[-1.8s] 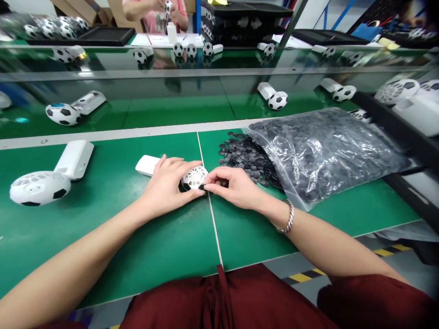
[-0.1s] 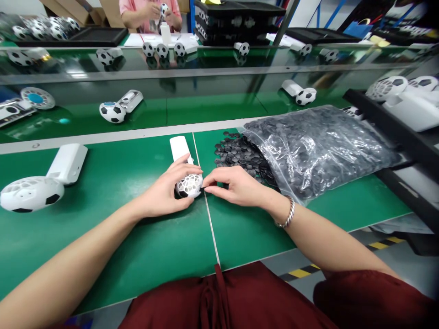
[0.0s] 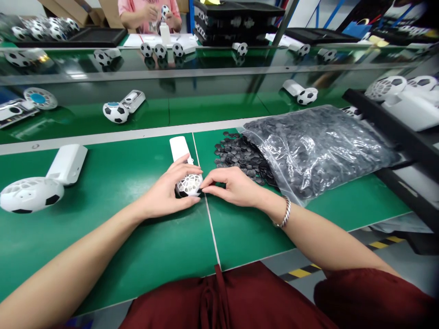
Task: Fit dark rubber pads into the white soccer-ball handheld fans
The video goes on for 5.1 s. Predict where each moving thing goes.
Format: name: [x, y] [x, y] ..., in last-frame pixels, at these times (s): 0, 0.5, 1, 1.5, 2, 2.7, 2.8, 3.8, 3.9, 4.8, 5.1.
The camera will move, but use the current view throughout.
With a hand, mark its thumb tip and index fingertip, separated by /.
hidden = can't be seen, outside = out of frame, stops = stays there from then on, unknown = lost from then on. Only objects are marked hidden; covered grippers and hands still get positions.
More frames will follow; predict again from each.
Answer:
white soccer-ball handheld fan: [186, 172] [190, 170] [187, 164] [190, 171] [193, 171] [194, 167] [194, 165] [187, 89] stops
white soccer-ball handheld fan: [45, 182] [45, 182] [45, 182] [45, 182] [45, 182] [45, 182] [45, 182] [45, 182] [43, 183] [18, 190] [62, 176]
white soccer-ball fan with blue center: [27, 105] [27, 105] [27, 105] [27, 105] [27, 105] [27, 105] [27, 105] [140, 102] [133, 99] outside outside
left hand: [196, 198]/[202, 176] [198, 195]/[203, 180] [195, 196]/[192, 172] [190, 197]/[195, 176] [188, 195]/[196, 174] [191, 190]/[196, 177] [191, 191]/[196, 178] [136, 100]/[132, 101] [130, 102]/[128, 108] [49, 214]/[38, 178] [117, 193]/[119, 172]
right hand: [205, 191]/[203, 192] [203, 182]/[210, 181] [218, 170]/[218, 170] [218, 164]/[211, 162] [204, 182]/[201, 183] [193, 188]/[201, 186] [194, 187]/[202, 186] [206, 180]/[206, 180] [208, 180]/[207, 180] [214, 181]/[211, 178] [225, 172]/[223, 169]

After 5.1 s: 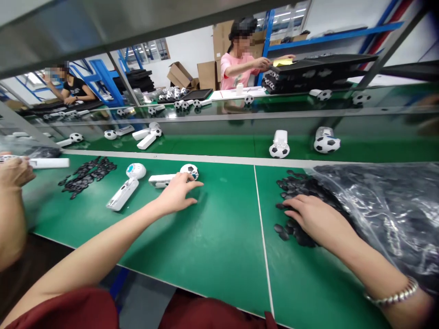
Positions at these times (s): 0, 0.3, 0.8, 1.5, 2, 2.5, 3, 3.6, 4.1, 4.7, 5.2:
white soccer-ball handheld fan: [178, 177] [183, 175] [236, 201] [253, 209] [254, 203] [256, 204] [250, 198] [251, 194] [249, 193] [248, 192] [253, 191]
left hand: [194, 197]/[199, 183] [187, 182]/[181, 172] [238, 186]/[235, 190] [254, 215]/[248, 200] [258, 215]/[252, 193] [264, 219]/[259, 192] [245, 206]/[251, 186] [239, 202]/[257, 188] [261, 214]/[256, 188] [263, 212]/[255, 191] [257, 215]/[257, 190]
right hand: [287, 210]/[284, 206] [289, 209]/[286, 211] [289, 208]/[287, 209] [289, 206]/[283, 203] [279, 205]/[278, 204] [264, 215]/[270, 208] [286, 195]/[285, 196] [282, 201]/[272, 198] [266, 209]/[264, 211] [263, 206]/[263, 210] [289, 202]/[289, 204]

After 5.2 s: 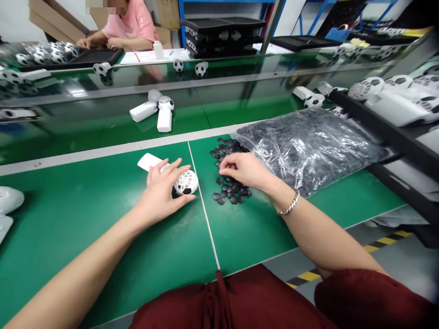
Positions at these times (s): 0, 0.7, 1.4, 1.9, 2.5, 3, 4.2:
white soccer-ball handheld fan: [175, 176] [185, 178] [185, 177] [185, 175] [185, 174] [187, 175] [193, 176]
left hand: [194, 195]/[190, 169] [186, 201]/[198, 179] [197, 196]/[198, 179] [198, 195]/[197, 180] [191, 197]/[191, 175] [186, 192]/[189, 174] [186, 192]/[189, 177]
right hand: [219, 171]/[220, 173] [207, 185]/[203, 186] [196, 191]/[199, 186] [190, 194]/[196, 192] [214, 209]/[210, 200] [209, 189]/[204, 190] [186, 190]/[192, 182]

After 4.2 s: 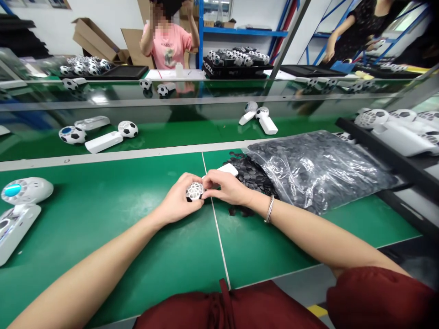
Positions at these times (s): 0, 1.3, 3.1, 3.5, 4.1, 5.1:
white soccer-ball handheld fan: [205, 185] [202, 133] [246, 125] stops
white soccer-ball fan with blue center: [248, 113] [261, 104] [59, 211] stops
white soccer-ball handheld fan: hidden [2, 118] hidden hidden hidden [199, 197]
left hand: [201, 199]/[205, 185] [199, 139]/[191, 126] unknown
right hand: [202, 197]/[208, 190] [262, 99]/[264, 112] [232, 179]/[228, 181] [229, 182]/[226, 184] [221, 189]/[222, 190] [226, 182]/[222, 183]

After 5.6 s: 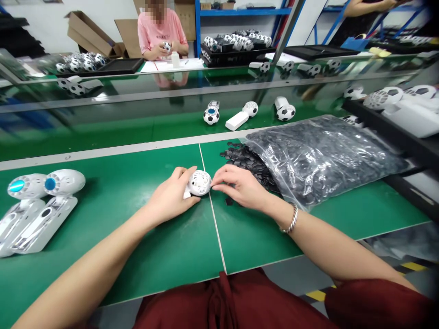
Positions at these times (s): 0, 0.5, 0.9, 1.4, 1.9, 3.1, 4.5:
white soccer-ball handheld fan: [192, 186] [193, 186] [193, 186] [188, 185] [189, 181] [189, 179] [196, 177]
left hand: [199, 197]/[197, 168] [204, 195]/[200, 170] [205, 193]/[201, 172] [185, 188]/[202, 172] [201, 200]/[204, 171] [208, 196]/[204, 173] [208, 203]/[206, 172]
right hand: [214, 186]/[211, 187] [205, 194]/[210, 190] [206, 191]/[209, 182] [226, 178]/[226, 180] [218, 182]/[217, 183] [208, 191]/[207, 177] [218, 177]/[216, 173]

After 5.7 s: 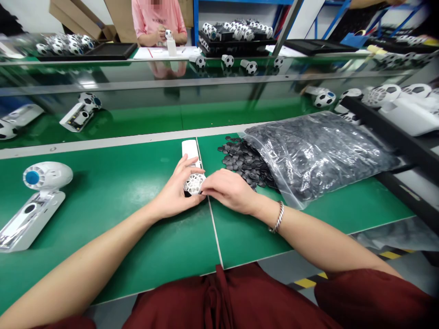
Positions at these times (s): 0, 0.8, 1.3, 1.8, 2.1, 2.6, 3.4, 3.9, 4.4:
white soccer-ball fan with blue center: [38, 199] [38, 199] [38, 199] [38, 199] [38, 199] [38, 199] [38, 199] [38, 199] [49, 200]
white soccer-ball handheld fan: [193, 173] [195, 174] [198, 172] [200, 174] [199, 174] [201, 173] [208, 157] [189, 102] [189, 102]
left hand: [204, 196]/[205, 175] [205, 200]/[206, 179] [191, 195]/[201, 171] [188, 195]/[202, 171] [189, 195]/[201, 171] [202, 192]/[201, 172] [204, 170]/[208, 156] [184, 133]/[173, 110] [85, 184]/[56, 165]
right hand: [205, 191]/[203, 193] [230, 163]/[229, 163] [221, 171]/[216, 169] [210, 183]/[206, 184] [210, 183]/[200, 181] [206, 185]/[206, 185] [206, 174]/[212, 170] [226, 169]/[226, 161] [227, 167]/[225, 169]

